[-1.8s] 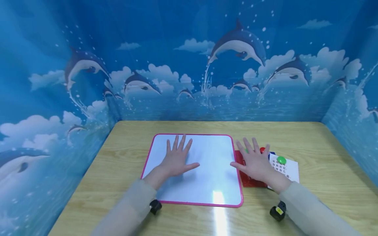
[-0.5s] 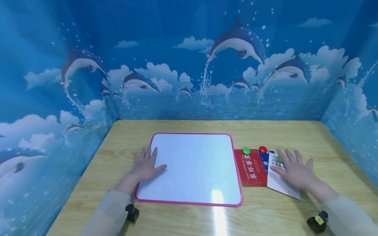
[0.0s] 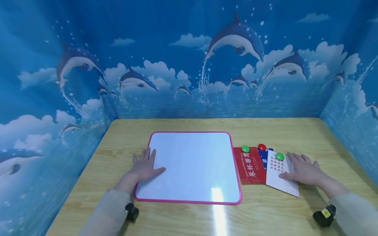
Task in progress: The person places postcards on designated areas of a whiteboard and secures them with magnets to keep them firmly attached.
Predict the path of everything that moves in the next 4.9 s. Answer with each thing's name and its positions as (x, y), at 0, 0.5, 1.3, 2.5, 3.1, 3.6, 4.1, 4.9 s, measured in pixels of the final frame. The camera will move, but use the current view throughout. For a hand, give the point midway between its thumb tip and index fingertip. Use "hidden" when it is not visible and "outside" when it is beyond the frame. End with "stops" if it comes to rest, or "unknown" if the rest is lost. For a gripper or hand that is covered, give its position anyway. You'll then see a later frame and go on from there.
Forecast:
white postcard: (282, 173) (281, 172) (280, 171) hidden (282, 167) (288, 168) (288, 167) (263, 163)

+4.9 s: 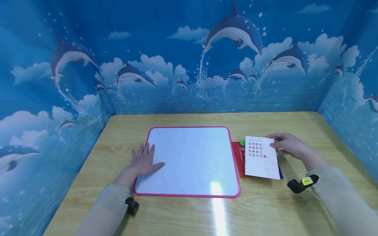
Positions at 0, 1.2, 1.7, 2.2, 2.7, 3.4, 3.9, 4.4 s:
white postcard: (262, 157) (223, 158) (220, 159) stops
right hand: (268, 141) (227, 140) (225, 142) (223, 142) (223, 140) (238, 135) (244, 135) (247, 137)

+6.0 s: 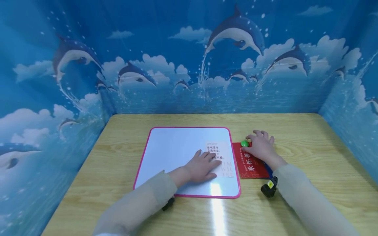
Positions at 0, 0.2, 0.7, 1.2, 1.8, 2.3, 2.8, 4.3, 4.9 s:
green round magnet: (245, 144) (245, 144) (244, 144) (245, 142) (241, 140) (227, 136) (221, 138) (218, 141) (218, 141)
right hand: (245, 143) (244, 143) (246, 145) (246, 144) (242, 141) (228, 138) (221, 138) (236, 138) (248, 148)

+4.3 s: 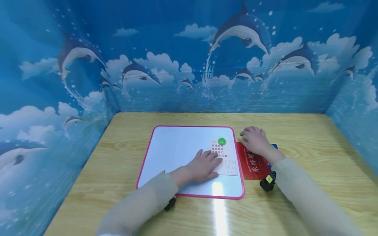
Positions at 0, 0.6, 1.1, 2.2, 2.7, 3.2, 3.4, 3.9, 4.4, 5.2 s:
red postcard: (254, 161) (254, 161) (254, 161) (255, 159) (255, 159) (258, 157) (256, 157) (237, 154) (210, 152) (197, 154)
left hand: (221, 166) (189, 152) (163, 150) (163, 150) unknown
right hand: (240, 138) (253, 148) (254, 149) (256, 147) (260, 144) (265, 143) (264, 142) (245, 140) (219, 137) (206, 139)

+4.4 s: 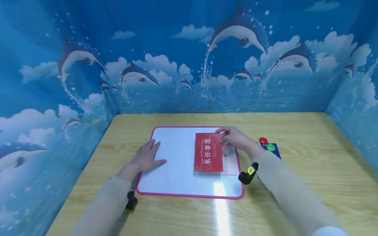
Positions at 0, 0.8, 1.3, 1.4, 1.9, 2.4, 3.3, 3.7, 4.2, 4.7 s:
red postcard: (209, 152) (196, 154) stops
right hand: (218, 137) (205, 139) (203, 140) (203, 140) (203, 138) (208, 135) (230, 134) (233, 136) (237, 137) (243, 136)

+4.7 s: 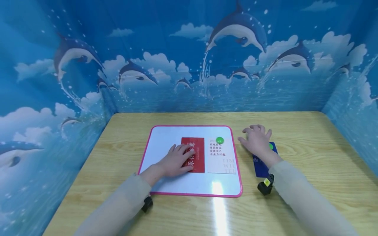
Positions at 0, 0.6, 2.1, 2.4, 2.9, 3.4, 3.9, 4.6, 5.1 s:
red round magnet: (262, 139) (262, 139) (261, 139) (255, 137) (230, 132) (207, 130) (198, 133) (194, 138) (193, 139)
right hand: (242, 135) (257, 136) (262, 139) (256, 137) (230, 133) (206, 131) (198, 134) (193, 138) (193, 139)

